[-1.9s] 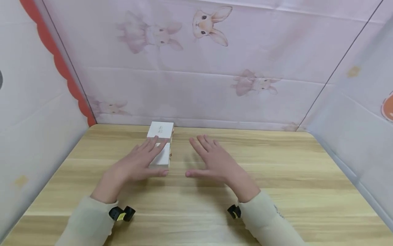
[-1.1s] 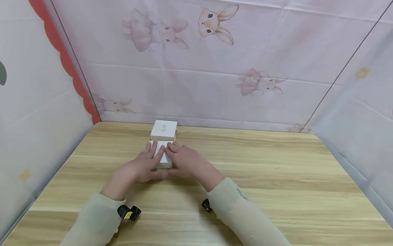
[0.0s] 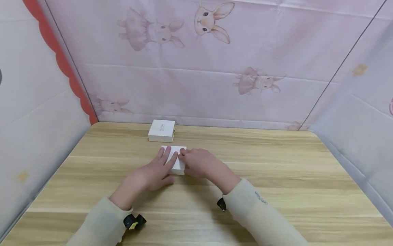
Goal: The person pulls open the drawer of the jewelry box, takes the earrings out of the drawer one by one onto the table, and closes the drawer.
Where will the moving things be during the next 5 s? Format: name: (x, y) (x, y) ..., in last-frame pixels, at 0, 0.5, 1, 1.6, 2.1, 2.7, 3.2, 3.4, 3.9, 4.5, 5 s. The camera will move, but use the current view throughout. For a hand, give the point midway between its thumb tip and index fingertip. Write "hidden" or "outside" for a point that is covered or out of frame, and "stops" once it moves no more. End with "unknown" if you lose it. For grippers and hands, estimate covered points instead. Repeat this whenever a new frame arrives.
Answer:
white jewelry box with sliding drawer: (174, 159) (186, 165) (202, 171) (216, 180) (226, 184) (228, 180) (224, 182) stops
left hand: (173, 164) (185, 172) (198, 177) (209, 183) (216, 190) stops
right hand: (180, 163) (192, 170) (205, 178) (216, 183) (226, 187) (238, 171) (234, 187) stops

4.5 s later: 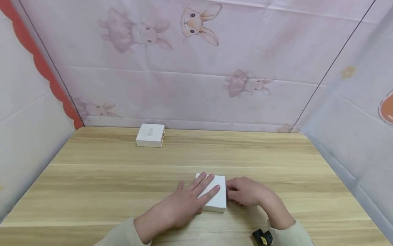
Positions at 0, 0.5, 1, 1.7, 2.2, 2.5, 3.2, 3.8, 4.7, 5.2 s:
right hand: (225, 195) (225, 196) (227, 197) (229, 198) (232, 198) (232, 198) (234, 199) (237, 201) (241, 201) (243, 201)

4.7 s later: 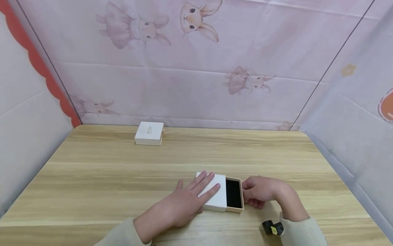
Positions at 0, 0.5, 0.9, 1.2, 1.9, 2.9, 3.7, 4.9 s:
right hand: (242, 199) (244, 200) (245, 199) (247, 200) (247, 199) (249, 199) (247, 182) (225, 187)

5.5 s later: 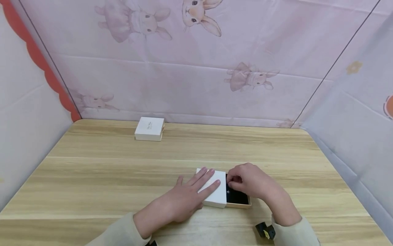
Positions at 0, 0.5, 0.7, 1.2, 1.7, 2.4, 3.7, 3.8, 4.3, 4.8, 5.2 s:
small silver star earring: (228, 183) (229, 184) (229, 184) (230, 185) (231, 184) (237, 177) (254, 174) (255, 174) (256, 176) (256, 178) (256, 180)
right hand: (227, 184) (228, 184) (230, 185) (228, 185) (228, 184) (235, 176) (252, 172) (252, 173) (254, 175) (255, 178) (257, 180)

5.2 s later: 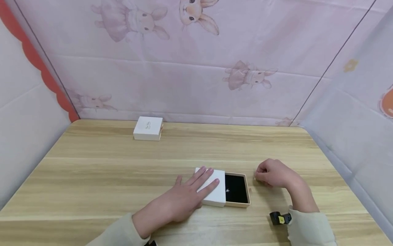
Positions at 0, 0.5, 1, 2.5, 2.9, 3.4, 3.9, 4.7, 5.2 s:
right hand: (255, 179) (254, 180) (253, 181) (251, 177) (240, 179) (227, 187) (227, 189) (229, 189) (230, 190)

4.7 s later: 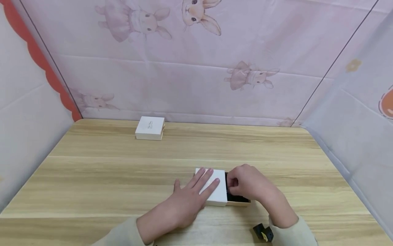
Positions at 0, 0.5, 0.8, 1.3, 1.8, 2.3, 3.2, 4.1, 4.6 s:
small silver star earring: (228, 191) (228, 191) (229, 192) (228, 192) (228, 192) (230, 192) (235, 184) (249, 179) (254, 179)
right hand: (230, 188) (232, 190) (232, 189) (232, 190) (232, 190) (232, 190) (237, 184) (249, 179) (254, 179)

